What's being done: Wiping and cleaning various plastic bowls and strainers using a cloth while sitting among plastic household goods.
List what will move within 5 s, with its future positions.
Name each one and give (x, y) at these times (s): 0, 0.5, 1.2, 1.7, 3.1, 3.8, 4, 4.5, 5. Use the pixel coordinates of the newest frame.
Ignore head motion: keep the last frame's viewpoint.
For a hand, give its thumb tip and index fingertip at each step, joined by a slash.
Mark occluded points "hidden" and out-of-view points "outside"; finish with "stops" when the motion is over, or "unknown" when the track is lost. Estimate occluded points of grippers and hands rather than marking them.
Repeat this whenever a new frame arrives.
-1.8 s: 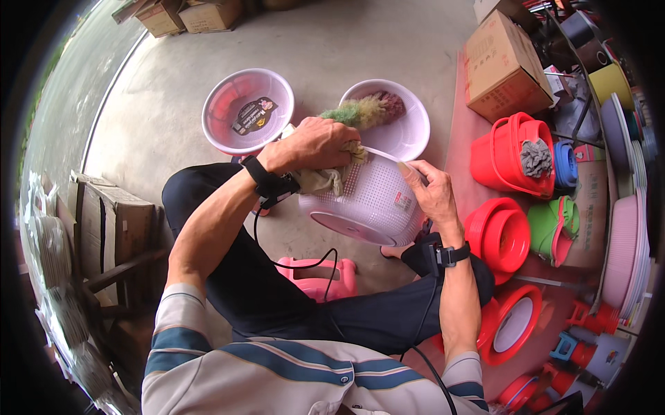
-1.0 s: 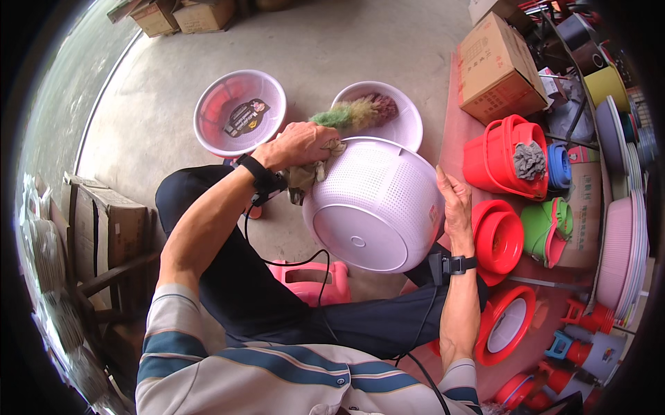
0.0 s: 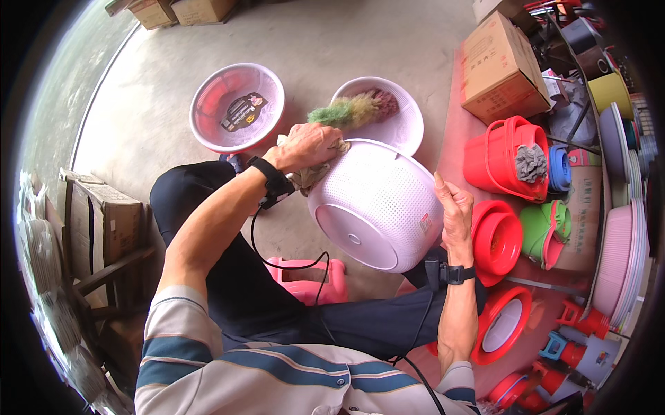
lavender perforated plastic strainer: (376, 205) (381, 199) (360, 212) (369, 199) (350, 209) (355, 207) (366, 202) (370, 200) (371, 184)
beige striped cleaning cloth: (310, 169) (297, 177) (318, 179) (300, 168) (299, 158) (304, 167) (295, 172) (289, 180) (292, 161)
left hand: (331, 153)/(334, 142) (318, 163)/(322, 157) (336, 164)/(340, 153) (311, 149)/(312, 140) (333, 157)/(331, 154) (324, 150)/(332, 136) (315, 154)/(320, 142) (313, 159)/(317, 150) (310, 140)/(313, 131)
right hand: (437, 179)/(426, 185) (466, 179)/(451, 177) (400, 168)/(401, 179) (437, 163)/(426, 177) (385, 170)/(388, 161) (413, 162)/(407, 178) (431, 164)/(423, 179) (447, 170)/(434, 173) (448, 165)/(439, 160)

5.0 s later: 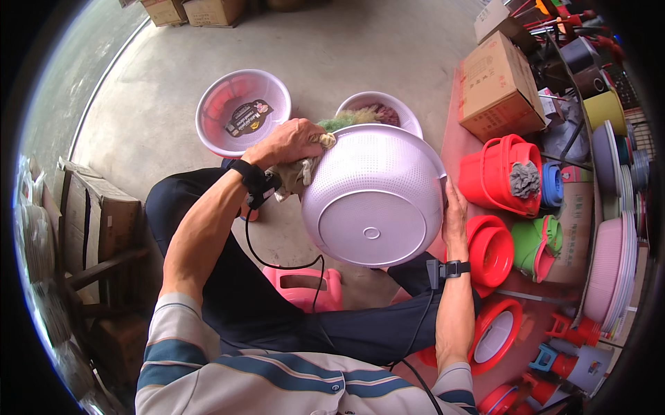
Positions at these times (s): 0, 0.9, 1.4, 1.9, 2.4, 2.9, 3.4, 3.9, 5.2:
lavender perforated plastic strainer: (373, 195) (357, 222) (355, 210) (366, 210) (382, 197) (389, 190) (396, 190) (401, 186) (409, 154)
beige striped cleaning cloth: (298, 169) (322, 184) (315, 162) (310, 168) (294, 187) (298, 195) (309, 192) (306, 184) (344, 143)
left hand: (317, 149)/(319, 140) (342, 171)/(346, 161) (330, 145)/(329, 131) (335, 162)/(334, 151) (319, 162)/(318, 156) (325, 168)/(324, 169) (327, 161)/(319, 164) (321, 146)/(320, 157) (336, 103)/(341, 90)
right hand: (448, 179)/(438, 174) (387, 178)/(390, 181) (412, 170)/(405, 182) (413, 175)/(408, 185) (463, 183)/(451, 178) (474, 182)/(454, 180) (471, 189)/(452, 194) (461, 203)/(448, 204) (471, 179)/(455, 173)

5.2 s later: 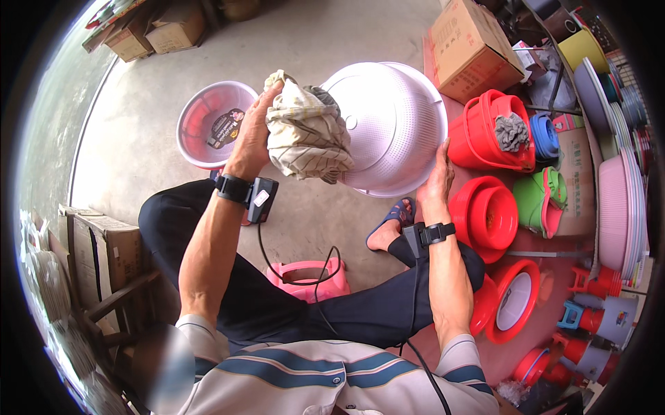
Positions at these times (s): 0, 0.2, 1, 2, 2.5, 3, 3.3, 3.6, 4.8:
lavender perforated plastic strainer: (382, 129) (373, 134) (377, 144) (382, 139) (363, 165) (380, 148) (383, 152) (373, 146) (362, 158)
beige striped cleaning cloth: (306, 131) (317, 139) (334, 168) (381, 148) (330, 120) (369, 154) (317, 171) (286, 171) (378, 160)
left hand: (289, 95)/(294, 82) (300, 145)/(293, 108) (340, 187)/(324, 145) (374, 188)/(389, 157) (332, 115)/(316, 97) (358, 185)/(362, 145) (315, 186)/(312, 162) (284, 168)/(284, 155) (370, 207)/(395, 178)
right hand: (450, 140)/(435, 139) (433, 140)/(415, 137) (429, 146)/(405, 144) (425, 146)/(403, 137) (423, 151)/(399, 143) (448, 145)/(429, 134) (450, 149)/(435, 138) (450, 146)/(432, 136) (417, 153)/(398, 148)

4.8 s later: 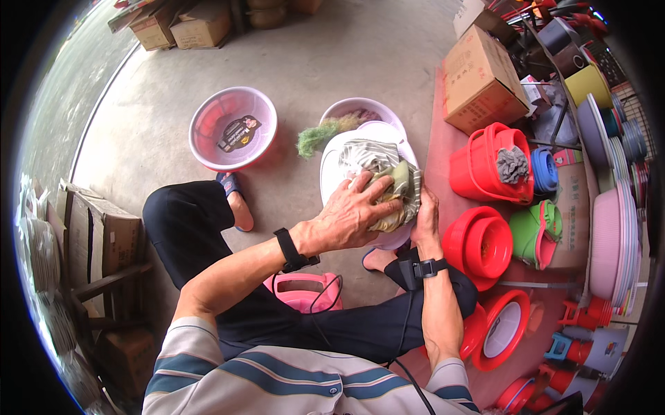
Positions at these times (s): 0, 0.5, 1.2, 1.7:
lavender perforated plastic strainer: (369, 178) (369, 194) (382, 168) (394, 169)
beige striped cleaning cloth: (384, 182) (333, 154) (377, 203) (353, 225)
left hand: (373, 226)/(400, 200) (338, 146)/(341, 136) (369, 240)/(394, 222) (340, 238)/(358, 216)
right hand: (422, 178)/(403, 172) (412, 180)/(396, 171) (435, 172)/(416, 159) (452, 173)/(434, 157)

